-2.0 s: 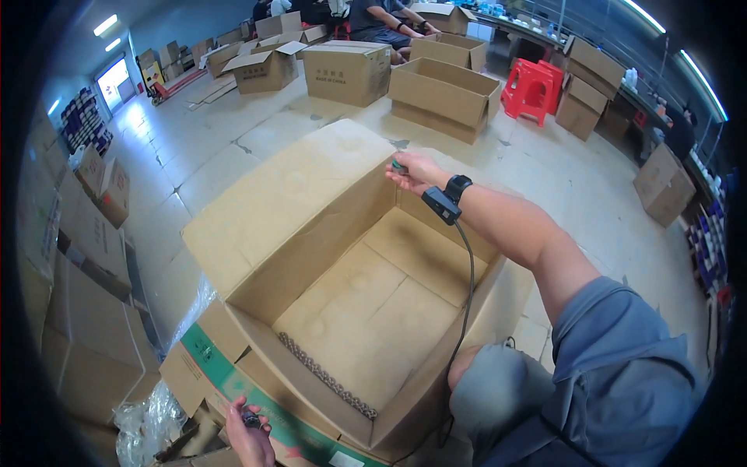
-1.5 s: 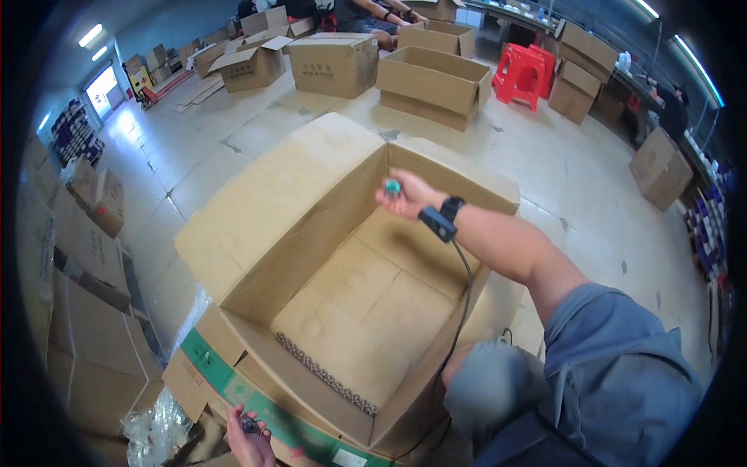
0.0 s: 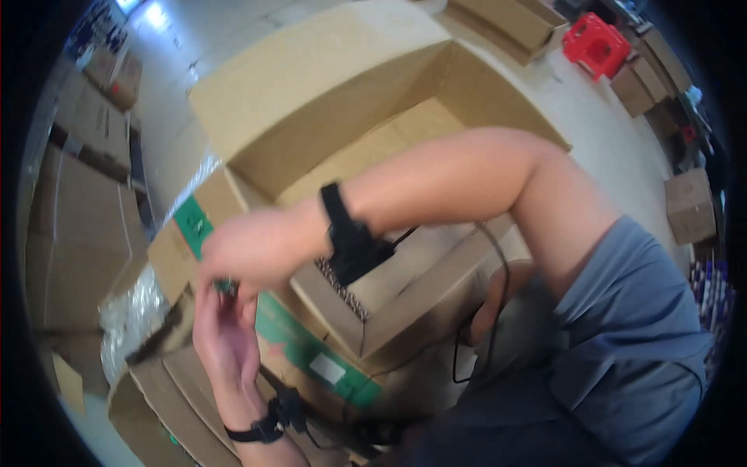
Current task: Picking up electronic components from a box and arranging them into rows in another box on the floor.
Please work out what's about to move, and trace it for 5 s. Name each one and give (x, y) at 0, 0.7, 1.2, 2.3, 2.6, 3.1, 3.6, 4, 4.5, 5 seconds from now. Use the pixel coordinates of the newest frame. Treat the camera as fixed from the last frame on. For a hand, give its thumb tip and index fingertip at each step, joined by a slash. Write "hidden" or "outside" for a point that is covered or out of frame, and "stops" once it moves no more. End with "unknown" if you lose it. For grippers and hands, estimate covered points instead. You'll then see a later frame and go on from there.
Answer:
small motor stator with green circuit board: (226, 286) (286, 199) (278, 209) hidden hidden hidden hidden hidden hidden hidden
left hand: (208, 286)/(218, 263) (306, 272)/(269, 242) (308, 271)/(272, 242) (163, 451)/(150, 446) (198, 463)/(183, 459) (202, 452)/(191, 448) (198, 461)/(187, 457) (202, 457)/(192, 450) (201, 448)/(193, 447) (199, 449)/(196, 449)
right hand: (248, 298)/(221, 287) (285, 199)/(291, 200) (279, 204)/(287, 204) (236, 299)/(214, 292) (242, 292)/(226, 290) (242, 285)/(236, 284) stops

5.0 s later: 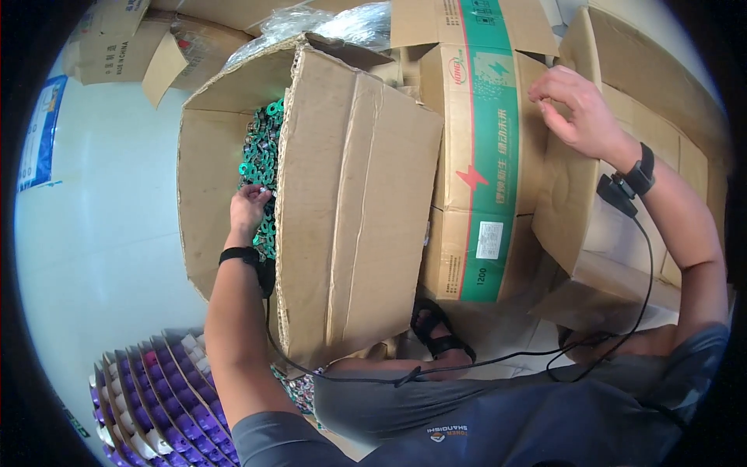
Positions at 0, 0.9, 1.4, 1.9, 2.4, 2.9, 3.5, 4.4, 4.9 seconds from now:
small motor stator with green circuit board: hidden (259, 185) (253, 185) (199, 53) (678, 101) (621, 148) (581, 237) (578, 234) (579, 225)
small motor stator with green circuit board: hidden hidden hidden (228, 84) (608, 132) (595, 165) (602, 167) stops
left hand: (269, 188)/(265, 186) (270, 188)/(260, 181) (262, 187)/(252, 177) (185, 72)/(246, 18) (612, 73)/(622, 91) (592, 123)/(612, 134) (601, 130)/(619, 139) stops
right hand: (551, 107)/(545, 98) (554, 107)/(550, 102) (550, 105)/(547, 101) (611, 106)/(573, 29) (657, 90)/(638, 65) (599, 136)/(597, 137) (561, 236)/(567, 237) (561, 239)/(568, 220) (569, 229)/(565, 217)

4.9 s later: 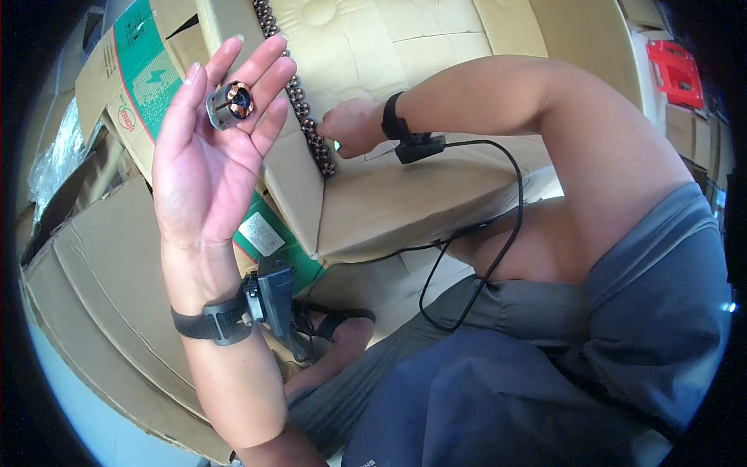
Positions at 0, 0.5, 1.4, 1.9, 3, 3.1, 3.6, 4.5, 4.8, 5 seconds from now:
small motor stator with green circuit board: (338, 146) (350, 148) (345, 164) stops
small motor stator with green circuit board: (231, 104) (233, 100) (280, 74) (285, 84) (350, 103) (352, 103) (343, 137) (342, 147) stops
left hand: (190, 72)/(246, 42) (189, 72)/(247, 41) (217, 36)/(275, 31) (223, 49)/(272, 30) (231, 89)/(210, 63) (240, 71)/(219, 47) (250, 34)/(235, 11) (247, 28)/(235, 4) (263, 25)/(246, 5) (233, 28)/(220, 8)
right hand: (350, 147)/(339, 137) (351, 151)/(345, 143) outside (302, 94)/(271, 55) (362, 120)/(350, 110) (365, 118)/(353, 107) (348, 144)/(340, 136) (352, 153)/(348, 150) (358, 154)/(352, 152) (356, 147)/(350, 147)

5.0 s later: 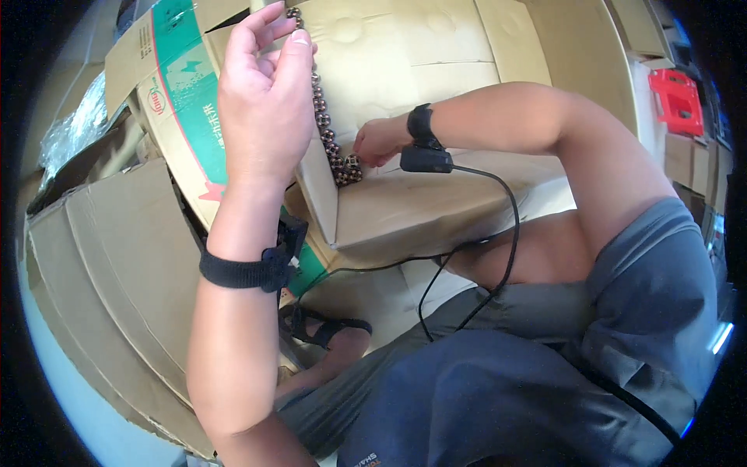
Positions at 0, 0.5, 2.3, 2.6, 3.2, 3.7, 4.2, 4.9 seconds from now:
small motor stator with green circuit board: hidden hidden (111, 303) (78, 337) (99, 132) (353, 139) (347, 147) (351, 145)
small motor stator with green circuit board: hidden hidden hidden (74, 345) (72, 113) (198, 89) (222, 88) (294, 49)
right hand: (369, 163)/(363, 163) (313, 31)/(313, 30) (220, 133)/(215, 130) (210, 142)/(200, 136) (114, 88)/(124, 119) (348, 137)/(349, 137) (351, 140)/(347, 138) (304, 53)/(297, 52)

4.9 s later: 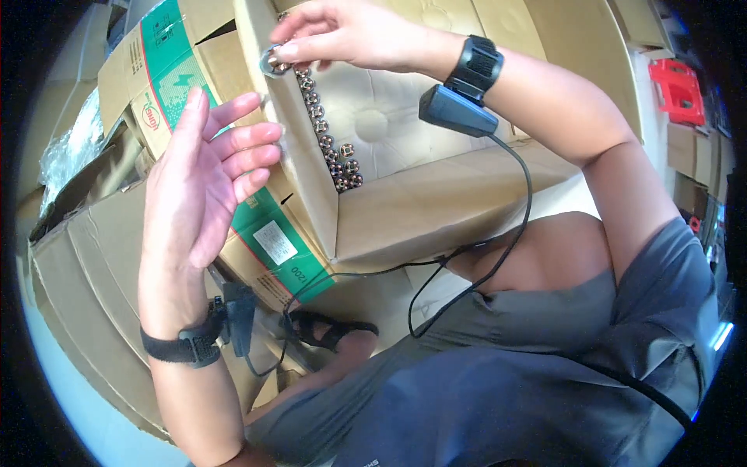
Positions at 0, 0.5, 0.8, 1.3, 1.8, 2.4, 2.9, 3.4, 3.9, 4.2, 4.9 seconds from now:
small motor stator with green circuit board: (275, 62) (340, 105) (352, 127) (354, 126) (341, 135) hidden hidden hidden hidden hidden hidden
small motor stator with green circuit board: hidden hidden hidden hidden hidden hidden hidden (125, 318) (119, 321) (114, 324) (98, 345)
left hand: (193, 97)/(253, 108) (114, 221)/(160, 198) (95, 250)/(133, 219) unknown
right hand: (285, 66)/(279, 64) (351, 107)/(348, 100) (349, 116)/(339, 106) (364, 128)/(350, 121) (347, 138)/(341, 130) (359, 97)/(353, 95) (356, 106)/(342, 99) (360, 101)/(351, 98) (362, 100)/(356, 97) (365, 99)/(360, 97) (363, 67)/(358, 66)

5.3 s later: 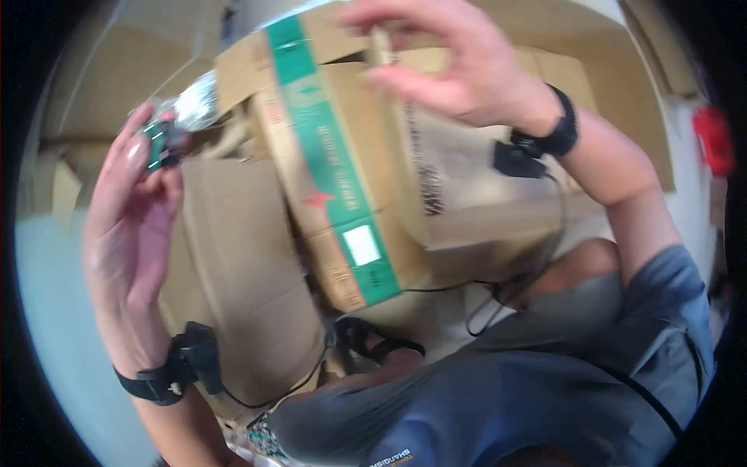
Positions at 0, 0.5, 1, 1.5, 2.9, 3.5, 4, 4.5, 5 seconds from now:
small motor stator with green circuit board: (170, 140) (438, 86) (437, 156) stops
small motor stator with green circuit board: (155, 149) (404, 92) (390, 108) (412, 103) (430, 146) stops
left hand: (139, 133)/(158, 105) (385, 82)/(393, 79) (382, 100)/(385, 97) (414, 86)/(410, 95) (404, 55)/(406, 70) stops
right hand: (398, 52)/(375, 10) (436, 98)/(424, 78) (433, 152)/(437, 152) (428, 94)/(418, 80) (441, 143)/(438, 143) (428, 131)/(420, 126) (442, 142)/(439, 148) (439, 160)/(438, 169) (441, 167)/(440, 177)

